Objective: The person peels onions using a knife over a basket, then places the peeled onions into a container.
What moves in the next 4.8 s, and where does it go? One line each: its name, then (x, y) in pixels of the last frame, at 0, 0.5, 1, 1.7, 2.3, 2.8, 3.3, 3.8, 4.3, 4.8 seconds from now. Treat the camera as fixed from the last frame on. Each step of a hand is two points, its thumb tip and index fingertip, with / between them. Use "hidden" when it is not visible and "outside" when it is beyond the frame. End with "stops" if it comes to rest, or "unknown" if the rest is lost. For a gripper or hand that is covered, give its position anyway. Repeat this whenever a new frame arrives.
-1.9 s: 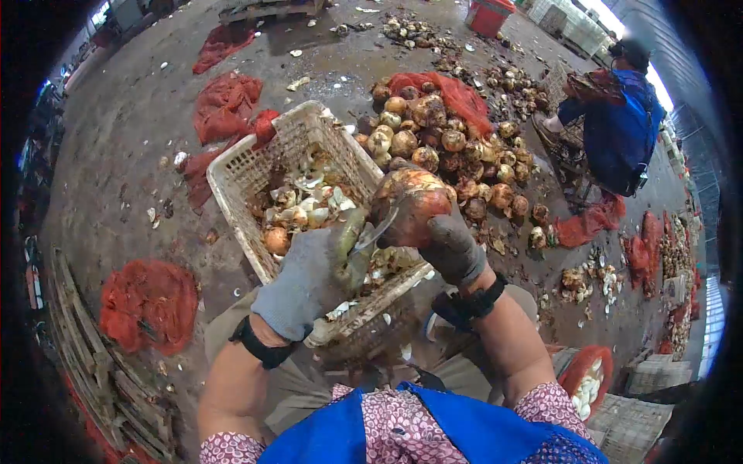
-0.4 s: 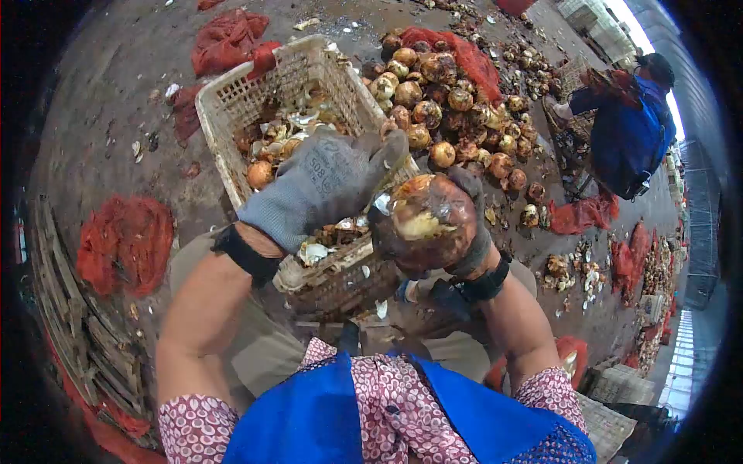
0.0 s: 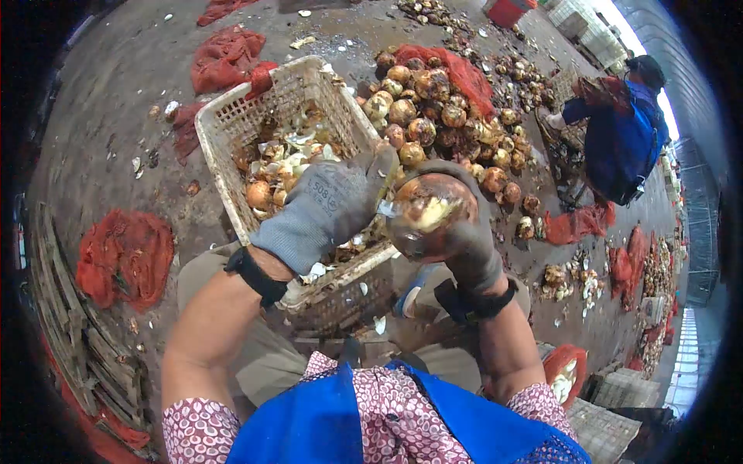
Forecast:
curved paring knife: (384, 209) (377, 195) (382, 198) (279, 142) (395, 203) (365, 196) (342, 187) (310, 189) (276, 145) (335, 198)
large reddish-brown onion: (431, 216) (427, 218) (401, 183) (429, 180) (433, 184) (403, 186) (377, 210) (351, 241) (342, 162) (365, 177)
left hand: (368, 189)/(389, 148) (387, 229)/(401, 198) (381, 206)/(394, 180) (301, 108)/(310, 97) (374, 208)/(390, 151) (359, 204)/(362, 148) (343, 203)/(347, 163) (293, 197)/(296, 180) (318, 140)/(331, 119) (317, 207)/(323, 183)
right hand: (441, 226)/(428, 163) (446, 232)/(411, 169) (443, 165)/(402, 149) (476, 166)/(426, 150) (469, 186)/(422, 151) (383, 201)/(406, 149) (377, 217)/(370, 176) (371, 236)/(329, 202) (341, 184)/(347, 128) (357, 201)/(381, 131)

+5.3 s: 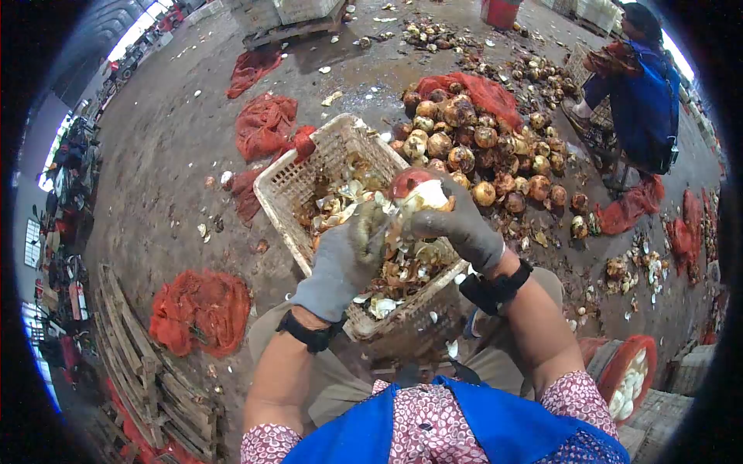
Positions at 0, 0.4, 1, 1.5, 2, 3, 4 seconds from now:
curved paring knife: (383, 225) (378, 221) (388, 228) (331, 180) (409, 206) (409, 233) (389, 203)
large reddish-brown onion: (421, 195) (412, 207) (419, 237) (428, 209) (437, 218) (435, 239) (429, 214)
left hand: (383, 233)/(376, 202) (377, 225)/(376, 198) (400, 227)/(404, 194) (364, 183)/(359, 174) (417, 223)/(418, 183) (404, 246)/(419, 204) (407, 218)/(410, 174)
right hand: (415, 215)/(408, 177) (402, 221)/(410, 188) (412, 257)/(408, 217) (434, 209)/(420, 189) (442, 217)/(425, 197) (431, 261)/(426, 208) (451, 212)/(414, 160)

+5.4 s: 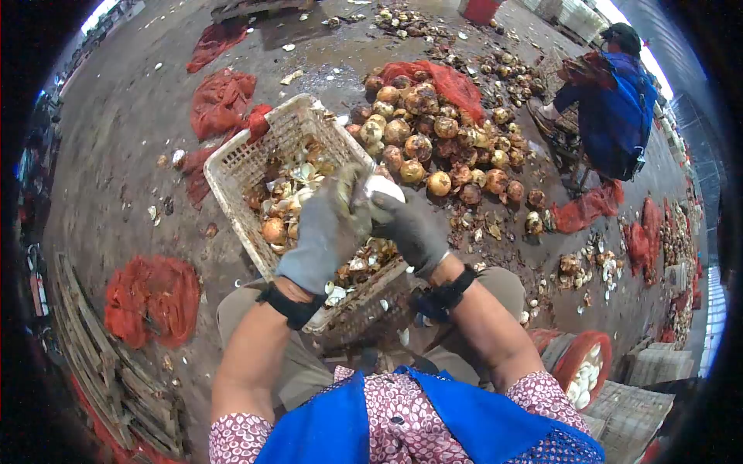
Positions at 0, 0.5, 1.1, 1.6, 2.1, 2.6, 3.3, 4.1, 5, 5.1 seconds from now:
curved paring knife: (353, 195) (342, 196) (332, 185) (439, 245) (386, 251) (398, 209) (419, 195) (380, 214) (387, 180) (390, 174)
large reddish-brown onion: (382, 197) (382, 202) (474, 226) (573, 357) (594, 383) hidden hidden hidden hidden hidden
golden-orange onion: (439, 183) (439, 183) (439, 183) (439, 183) (439, 183) (445, 172) (508, 159) (382, 212) (422, 181) (427, 176)
left hand: (358, 195)/(356, 167) (359, 205)/(356, 165) (348, 203)/(345, 181) (456, 287)/(462, 273) (405, 259)/(414, 262) (421, 220)/(437, 242) (438, 215)/(427, 174) (365, 207)/(368, 184) (369, 212)/(369, 195) (372, 208)/(370, 189)
right hand: (380, 186)/(371, 184) (367, 218)/(385, 173) (482, 259)/(470, 141) (547, 389)/(613, 292) (600, 345)/(611, 338) (433, 187)/(444, 161) (498, 176)/(474, 138) (394, 179)/(366, 177) (456, 167)/(428, 154) (460, 165)/(433, 150)

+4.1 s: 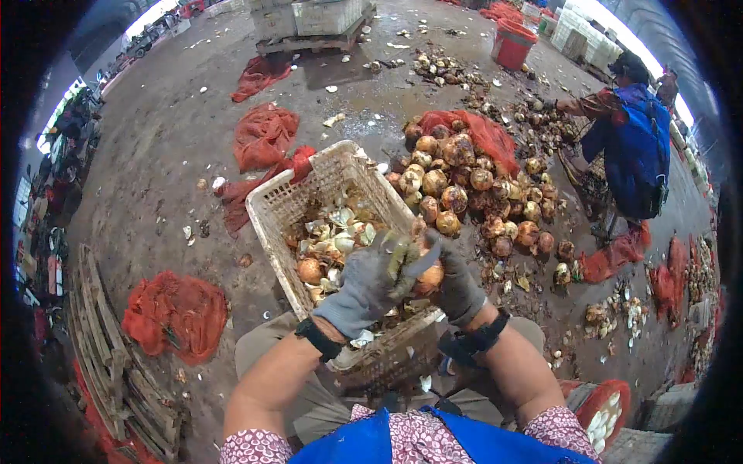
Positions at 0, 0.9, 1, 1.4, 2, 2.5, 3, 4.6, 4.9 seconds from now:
curved paring knife: (418, 267) (426, 234) (429, 229) (445, 250) (460, 253) (459, 241) (455, 246) (366, 231) (350, 240)
golden-orange onion: (423, 268) (460, 246) (462, 243) (462, 235) (473, 234) (478, 229) (483, 227) (428, 260) (413, 240)
left hand: (405, 260)/(409, 238) (407, 265)/(409, 248) (410, 261)/(410, 243) (425, 267)/(425, 241) (440, 275)/(429, 243) (435, 263)/(443, 238) (441, 259)/(445, 235) (372, 244)/(394, 250) (380, 262)/(377, 216)
right hand: (433, 235)/(407, 231) (491, 225)/(466, 212) (495, 224)/(471, 209) (491, 224)/(474, 192) (497, 225)/(483, 192) (476, 230)/(484, 192) (485, 230)/(487, 195) (424, 278)/(415, 220) (444, 237)/(405, 223)

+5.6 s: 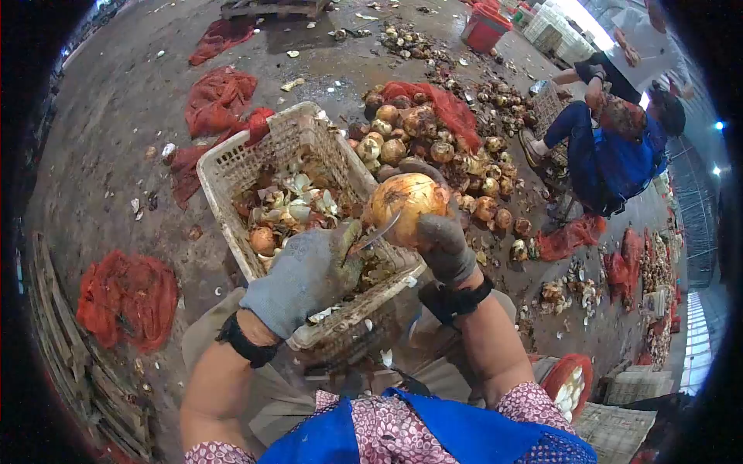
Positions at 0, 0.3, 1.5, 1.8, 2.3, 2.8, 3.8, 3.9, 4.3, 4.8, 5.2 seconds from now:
curved paring knife: (376, 232) (377, 234) (380, 260) (405, 244) (393, 266) (389, 235) (354, 181) (360, 184) (311, 188) (395, 213) (374, 219)
golden-orange onion: (410, 210) (412, 206) (429, 261) (447, 240) (441, 274) (432, 251) (407, 236) (422, 235) (462, 199) (423, 216) (440, 218)
left hand: (353, 256)/(352, 238) (354, 261)/(353, 229) (380, 261)/(387, 221) (386, 252)/(381, 218) (374, 252)/(387, 208) (403, 231)/(406, 226) (400, 193)/(413, 210) (409, 201)/(428, 220) (349, 195)/(355, 201) (397, 218)/(390, 196) (386, 217)/(374, 204)
right hand: (425, 217)/(408, 162) (421, 216)/(411, 162) (461, 224)/(415, 221) (432, 262)/(461, 189) (476, 246)/(424, 236) (453, 233)/(416, 221) (421, 256)/(389, 210) (443, 252)/(395, 209) (492, 211)/(449, 178) (420, 231)/(417, 182) (457, 227)/(428, 183)

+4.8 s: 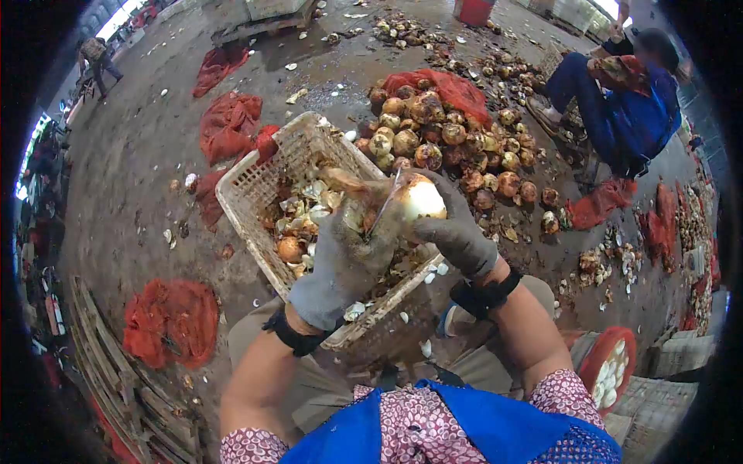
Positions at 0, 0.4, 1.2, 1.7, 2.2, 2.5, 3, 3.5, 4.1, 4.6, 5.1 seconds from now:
curved paring knife: (384, 206) (368, 215) (404, 220) (406, 224) (388, 232) (392, 231) (390, 226) (386, 228) (332, 209) (321, 186) (399, 232)
golden-orange onion: (416, 204) (433, 203) (428, 204) (435, 207) (434, 213) (430, 213) (426, 214) (419, 217) (411, 233) (422, 227) (431, 204)
left hand: (386, 211)/(378, 191) (378, 211)/(369, 200) (367, 235)/(361, 196) (378, 240)/(365, 201) (405, 261)/(412, 229) (380, 244)/(375, 224) (372, 249)/(360, 222) (358, 247)/(354, 215) (364, 231)/(358, 211) (359, 204)/(371, 212) (390, 227)/(373, 186)
right hand: (410, 220)/(408, 171) (446, 211)/(419, 170) (443, 197)/(410, 182) (448, 202)/(416, 185) (425, 228)/(423, 182) (422, 214)/(419, 191) (420, 206)/(415, 198) (406, 217)/(415, 198) (406, 263)/(403, 207) (433, 266)/(409, 182) (426, 226)/(421, 171)

